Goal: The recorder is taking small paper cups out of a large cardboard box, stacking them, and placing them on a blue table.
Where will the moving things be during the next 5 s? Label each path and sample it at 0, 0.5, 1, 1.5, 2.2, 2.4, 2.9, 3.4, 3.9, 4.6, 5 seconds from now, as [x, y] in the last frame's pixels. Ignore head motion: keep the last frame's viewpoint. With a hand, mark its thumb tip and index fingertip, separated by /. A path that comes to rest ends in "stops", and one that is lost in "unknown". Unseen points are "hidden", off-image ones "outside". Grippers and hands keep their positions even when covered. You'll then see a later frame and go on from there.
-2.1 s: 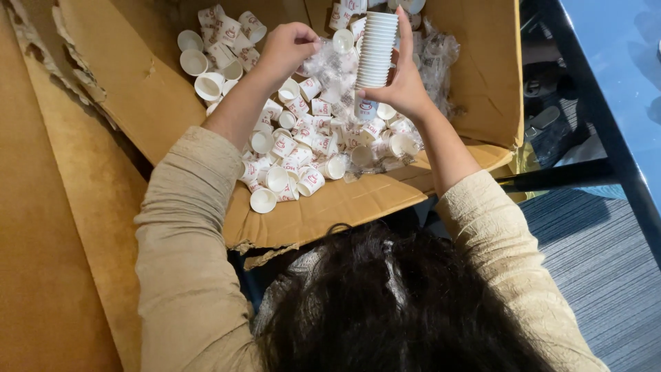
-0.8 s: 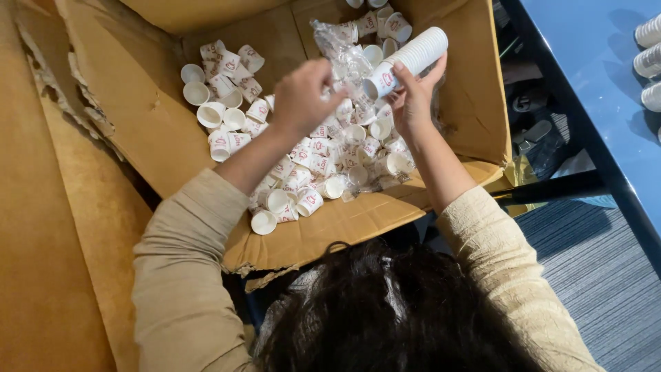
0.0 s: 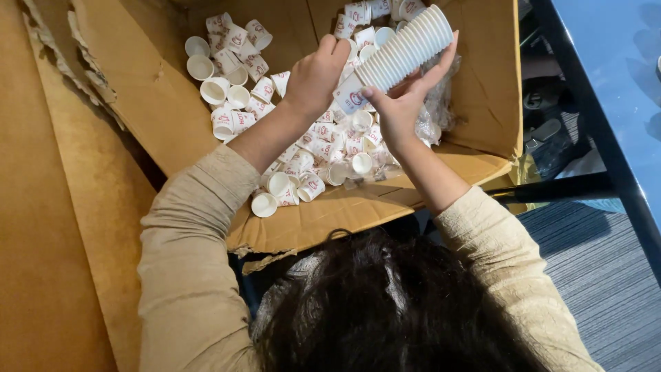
tall stack of white paper cups: [395, 59] [416, 46] [394, 48] [407, 45] [365, 64] [361, 73] [339, 101] [350, 93] [275, 88] [269, 87] [266, 94]
clear plastic sleeve: [339, 103] [344, 100] [337, 101] [357, 86] [347, 86] [357, 80] [340, 90] [351, 83] [274, 81] [269, 82] [266, 89]
left hand: [335, 62]/[339, 53] [352, 64]/[342, 53] [358, 40]/[351, 31] [370, 114]/[363, 68] [359, 90]/[352, 49] [370, 88]/[364, 46] [351, 41]/[347, 33] [368, 48]/[349, 10] [271, 57]/[272, 37] [248, 72]/[249, 61] [248, 73]/[248, 62]
right hand: [364, 88]/[454, 42] [373, 75]/[476, 47] [357, 86]/[447, 37] [373, 73]/[462, 24] [377, 75]/[388, 73] [360, 88]/[362, 80] [360, 82]/[372, 44] [366, 63]/[372, 60] [284, 68]/[283, 62] [273, 94]/[271, 69] [271, 92]/[270, 69]

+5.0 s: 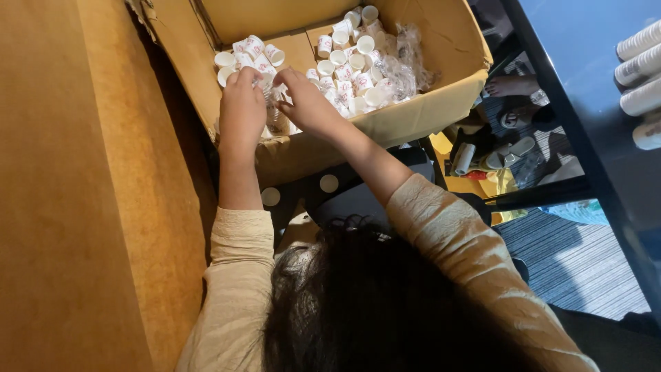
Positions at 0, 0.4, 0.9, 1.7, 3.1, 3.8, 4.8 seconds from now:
tall stack of white paper cups: [273, 106] [283, 99] [326, 92] hidden hidden hidden hidden
clear plastic sleeve: [273, 101] [283, 93] [326, 85] hidden hidden hidden hidden
left hand: [256, 87]/[257, 78] [270, 65]/[266, 53] [324, 86]/[323, 58] [316, 120]/[309, 102] [293, 99]/[289, 88] [287, 105]/[288, 94] [303, 110]/[305, 94]
right hand: [277, 104]/[276, 83] [295, 79]/[300, 75] [342, 59]/[359, 39] [312, 97]/[310, 84] [320, 106]/[314, 88] [310, 106]/[311, 76] [312, 119]/[311, 108]

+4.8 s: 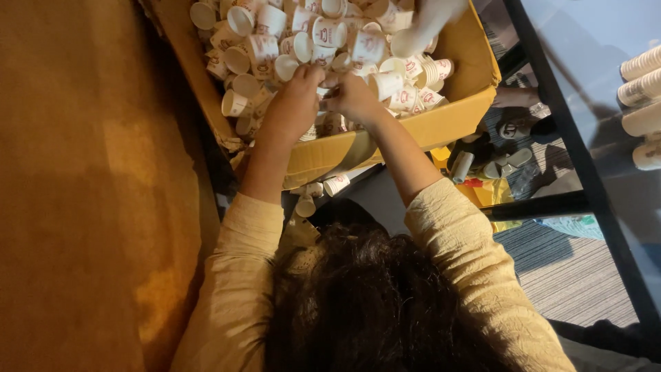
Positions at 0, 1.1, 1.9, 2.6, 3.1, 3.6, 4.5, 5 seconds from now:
tall stack of white paper cups: hidden [417, 28] [587, 71] outside outside outside outside outside
clear plastic sleeve: hidden [417, 28] [583, 71] outside outside outside outside outside
bunch of wrapped cup stacks: [642, 106] [642, 106] [642, 106] [642, 106] [642, 106] [642, 106] outside outside
left hand: [315, 96]/[318, 78] [346, 89]/[352, 55] [334, 111]/[335, 83] outside outside outside outside outside
right hand: [323, 105]/[322, 93] [433, 45]/[450, 22] outside outside outside outside outside outside

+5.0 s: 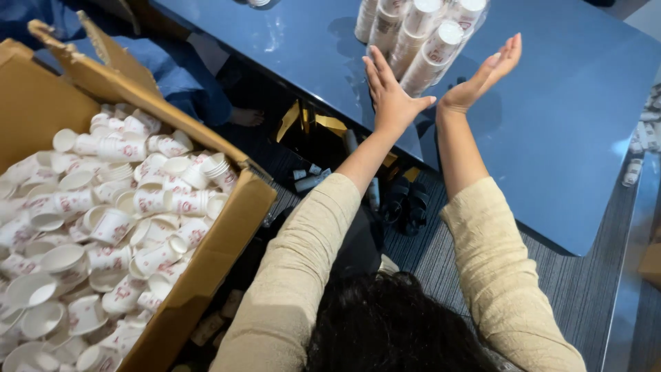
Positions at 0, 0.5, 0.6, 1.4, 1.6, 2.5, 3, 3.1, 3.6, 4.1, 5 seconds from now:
bunch of wrapped cup stacks: [410, 29] [385, 78] stops
growing stack of white paper cups: hidden hidden hidden hidden [143, 171] [119, 215] [147, 188] [147, 189] [160, 175] [170, 162] [119, 202]
white paper cup with red print: hidden hidden hidden [155, 234] [125, 203] [130, 222] hidden hidden hidden hidden hidden
medium stack of paper cups: hidden hidden hidden hidden hidden [16, 159] [16, 159] [50, 147] [82, 141] outside [30, 266]
left hand: [432, 92]/[368, 41] [52, 179]/[12, 166] [21, 216]/outside [163, 243]/[153, 218] [153, 213]/[127, 193] [65, 217]/[88, 181] [73, 138]/[72, 114] [83, 137]/[100, 104] [107, 145]/[133, 122] [67, 156]/[32, 128] [138, 224]/[93, 189]
right hand: [499, 60]/[514, 36] [94, 166]/[65, 152] [76, 187]/[54, 179] [145, 197]/[122, 162] [142, 189]/[137, 155] [133, 234]/[101, 192] [141, 201]/[152, 186] [142, 202]/[152, 187] [151, 183]/[163, 173] [160, 172]/[174, 160] [128, 206]/[129, 179]

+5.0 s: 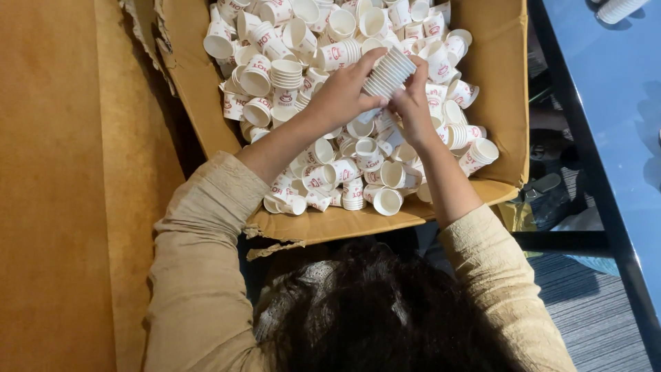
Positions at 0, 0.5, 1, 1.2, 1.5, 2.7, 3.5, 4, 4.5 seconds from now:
growing stack of white paper cups: [390, 74] [431, 54] [435, 54] [457, 50] [443, 50] [458, 48] [444, 52] [416, 61] [427, 54]
short stack of paper cups: [339, 55] [339, 55] [356, 55] [366, 37] [400, 62] hidden hidden hidden hidden
white paper cup with red print: hidden hidden hidden hidden hidden [362, 28] [405, 60] hidden hidden
white paper cup with red print: hidden hidden hidden hidden hidden hidden [376, 92] [376, 83] [387, 74]
left hand: [385, 103]/[387, 47] [304, 86]/[301, 65] [351, 67]/[353, 33] [361, 55]/[357, 29] [396, 73]/[392, 48] [368, 44]/[354, 12] [385, 109]/[386, 69] [380, 64]/[377, 39] [384, 67]/[381, 36]
right hand: [400, 84]/[406, 60] [413, 66]/[460, 42] [416, 65]/[464, 40] [438, 56]/[486, 45] [433, 60]/[476, 44] [424, 61]/[515, 35] [439, 63]/[484, 48] [400, 80]/[463, 34] [392, 79]/[478, 38]

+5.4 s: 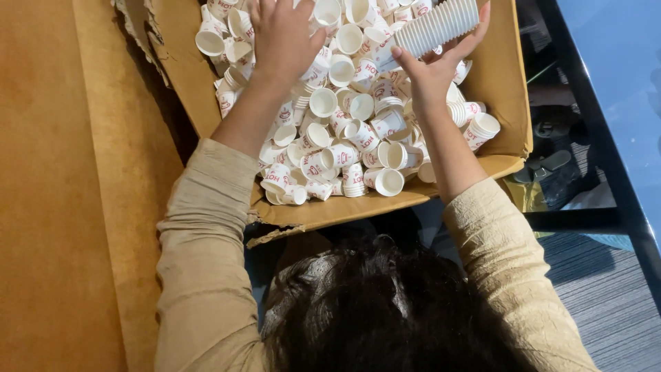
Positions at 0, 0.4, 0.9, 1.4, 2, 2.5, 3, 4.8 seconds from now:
growing stack of white paper cups: [429, 32] [426, 31] [436, 26] [410, 31] [401, 43] [405, 34] [385, 41] [408, 47]
white paper cup with red print: hidden [358, 72] [370, 81] [372, 56] [364, 76] hidden hidden hidden
left hand: [326, 30]/outside [348, 63]/[350, 56] [378, 75]/[384, 53] [378, 75]/outside [324, 58]/[316, 28] [306, 6]/[320, 22] [285, 47]/[282, 62] [307, 62]/[317, 50]
right hand: [395, 52]/[485, 11] [392, 51]/[483, 8] [410, 37]/[496, 12] [381, 56]/[471, 11] [374, 69]/[457, 11] [377, 59]/[459, 7] [356, 67]/[441, 12] [384, 74]/[460, 38]

